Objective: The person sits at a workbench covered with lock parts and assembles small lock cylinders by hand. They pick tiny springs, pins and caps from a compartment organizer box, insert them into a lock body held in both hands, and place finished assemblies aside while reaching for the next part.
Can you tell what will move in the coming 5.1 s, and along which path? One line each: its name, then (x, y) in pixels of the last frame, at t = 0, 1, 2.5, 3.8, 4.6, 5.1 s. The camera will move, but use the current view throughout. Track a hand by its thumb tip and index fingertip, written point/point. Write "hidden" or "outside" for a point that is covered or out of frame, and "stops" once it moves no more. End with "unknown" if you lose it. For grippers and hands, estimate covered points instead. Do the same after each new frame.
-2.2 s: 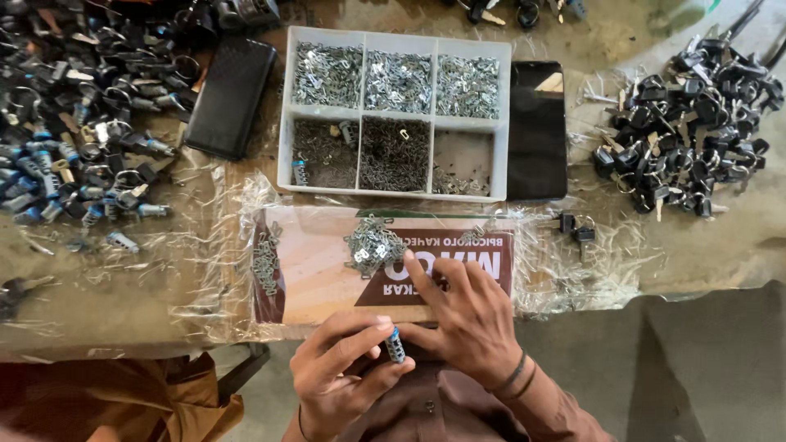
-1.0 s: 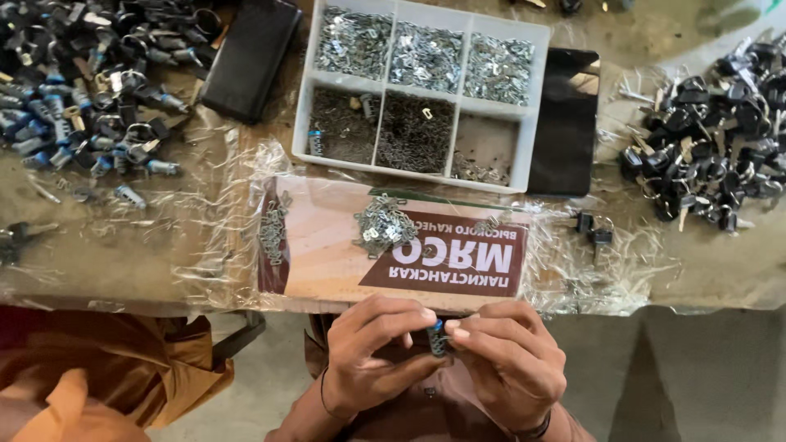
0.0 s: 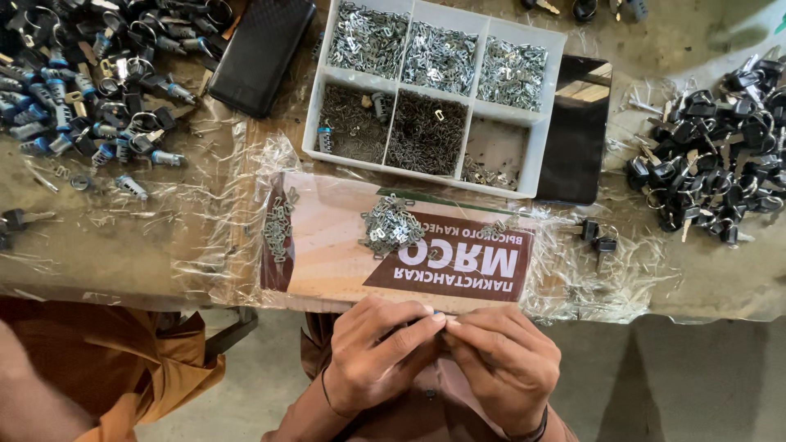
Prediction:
silver lock cylinder with blue cap: (438, 322) (435, 336) (441, 334) (448, 340) (440, 339) (442, 336)
left hand: (441, 340)/(438, 318) (442, 354)/(426, 317) (439, 350)/(440, 317) (451, 364)/(442, 317) (444, 359)/(431, 322) (442, 353)/(438, 319)
right hand: (455, 335)/(459, 325) (474, 330)/(484, 326) (462, 332)/(466, 325) (474, 363)/(475, 358) (454, 347)/(460, 340) (453, 354)/(455, 347)

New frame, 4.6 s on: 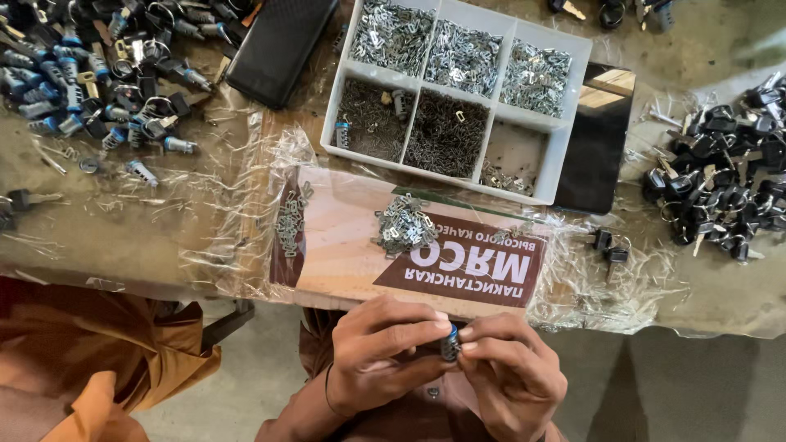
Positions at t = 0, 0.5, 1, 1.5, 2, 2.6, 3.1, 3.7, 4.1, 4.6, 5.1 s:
silver lock cylinder with blue cap: (450, 343) (451, 339) (459, 340) (458, 341) (296, 320) (366, 315) (417, 334) (448, 341) (423, 324) (423, 317) (421, 316)
left hand: (452, 362)/(443, 326) (450, 356)/(449, 322) (456, 358)/(453, 325) (457, 363)/(454, 328) (312, 334)/(278, 307) (373, 334)/(349, 299) (421, 349)/(410, 315) (452, 362)/(443, 318) (429, 347)/(416, 304) (429, 338)/(417, 298) (427, 335)/(413, 295)
right hand: (461, 350)/(469, 345) (459, 358)/(462, 351) (469, 356)/(471, 351) (477, 353)/(487, 336) (322, 271)/(328, 217) (438, 316)/(431, 310) (429, 345)/(436, 336) (463, 324)/(475, 304) (473, 288)/(521, 247) (475, 305)/(513, 266) (458, 327)/(507, 264)

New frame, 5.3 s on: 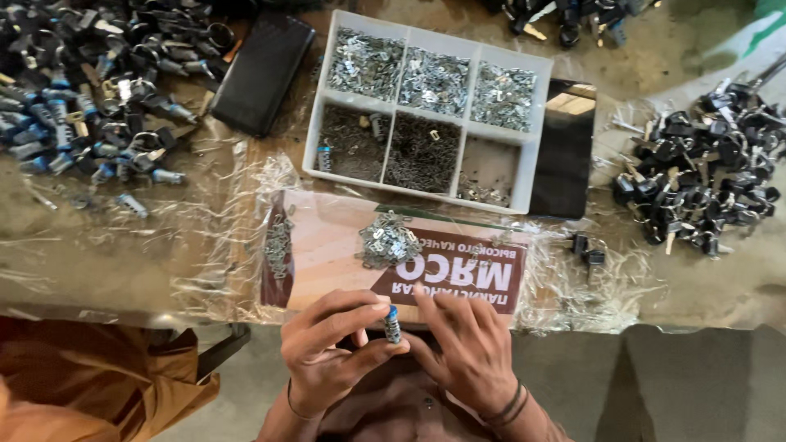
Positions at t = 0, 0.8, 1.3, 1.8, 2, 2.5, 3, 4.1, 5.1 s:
silver lock cylinder with blue cap: (392, 324) (410, 336) (419, 338) (403, 340) (385, 326) (424, 346) (425, 336) (433, 342) (460, 313)
pair of black-headed keys on a ring: (588, 250) (588, 250) (588, 250) (588, 250) (588, 250) (588, 250) (588, 250) (588, 250) (537, 320)
left hand: (401, 343)/(380, 307) (417, 356)/(402, 317) (421, 354)/(410, 321) (411, 359)/(394, 321) (392, 345)/(373, 309) (429, 369)/(417, 323) (433, 357)/(415, 314) (438, 356)/(426, 322) (458, 323)/(464, 302)
right hand: (405, 338)/(424, 288) (444, 340)/(452, 337) (436, 345)/(433, 342) (426, 319)/(436, 293) (404, 327)/(423, 274) (436, 381)/(439, 370) (458, 365)/(465, 352) (460, 358)/(454, 341) (540, 322)/(555, 310)

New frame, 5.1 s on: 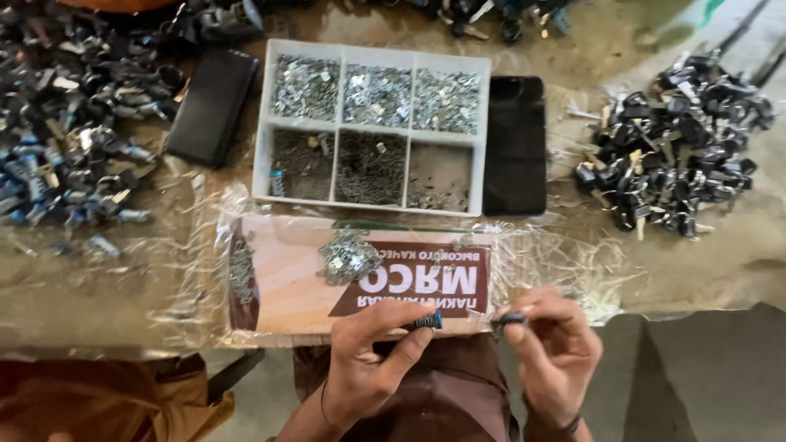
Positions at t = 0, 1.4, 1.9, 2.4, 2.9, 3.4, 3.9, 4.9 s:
left hand: (424, 332)/(427, 310) (346, 328)/(323, 309) (348, 325)/(331, 303) (389, 341)/(374, 319) (433, 351)/(420, 329) (454, 342)/(439, 320) (444, 359)/(431, 337) (285, 189)/(294, 170)
right hand: (510, 322)/(523, 309) (500, 206)/(512, 140) (606, 115)/(641, 105) (603, 97)/(623, 89) (583, 143)/(592, 122) (609, 149)/(608, 133) (678, 130)/(690, 114) (541, 252)/(544, 238)

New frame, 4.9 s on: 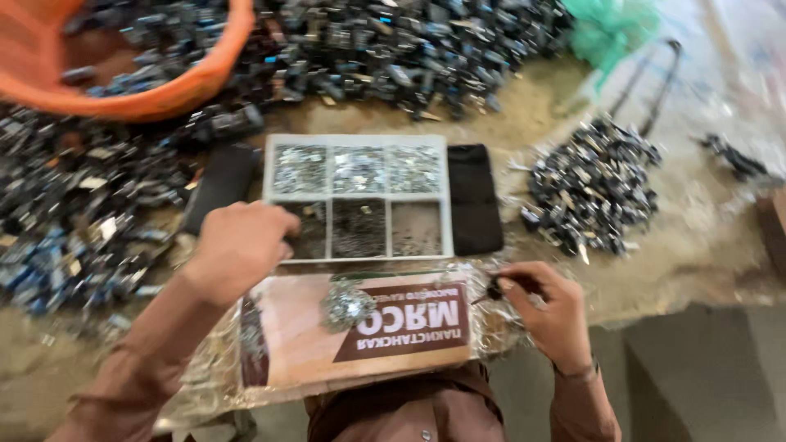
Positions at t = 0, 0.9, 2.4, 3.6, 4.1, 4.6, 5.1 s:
silver lock cylinder with blue cap: hidden (280, 249) (344, 233) (342, 236) (347, 241) (340, 234) (335, 232)
left hand: (285, 252)/(291, 235) (275, 244)/(282, 240) (354, 248)/(337, 214) (351, 251)/(334, 218) (352, 250)/(344, 219) (346, 251)/(331, 218) (341, 249)/(325, 216)
right hand: (510, 281)/(509, 270) (449, 317)/(451, 306) (366, 237)/(369, 234) (370, 237)/(369, 240) (374, 251)/(376, 247) (359, 218)/(358, 207) (363, 247)/(361, 241)

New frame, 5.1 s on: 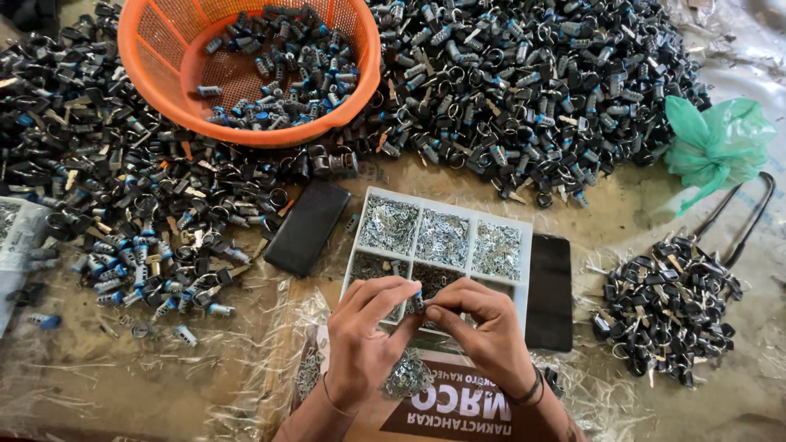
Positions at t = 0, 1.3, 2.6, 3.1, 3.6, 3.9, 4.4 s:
right hand: (432, 316)/(431, 309) (441, 311)/(445, 306) (434, 317)/(436, 315) (425, 291)/(432, 283) (441, 303)/(440, 299) (436, 309)/(437, 296) (438, 290)/(440, 281)

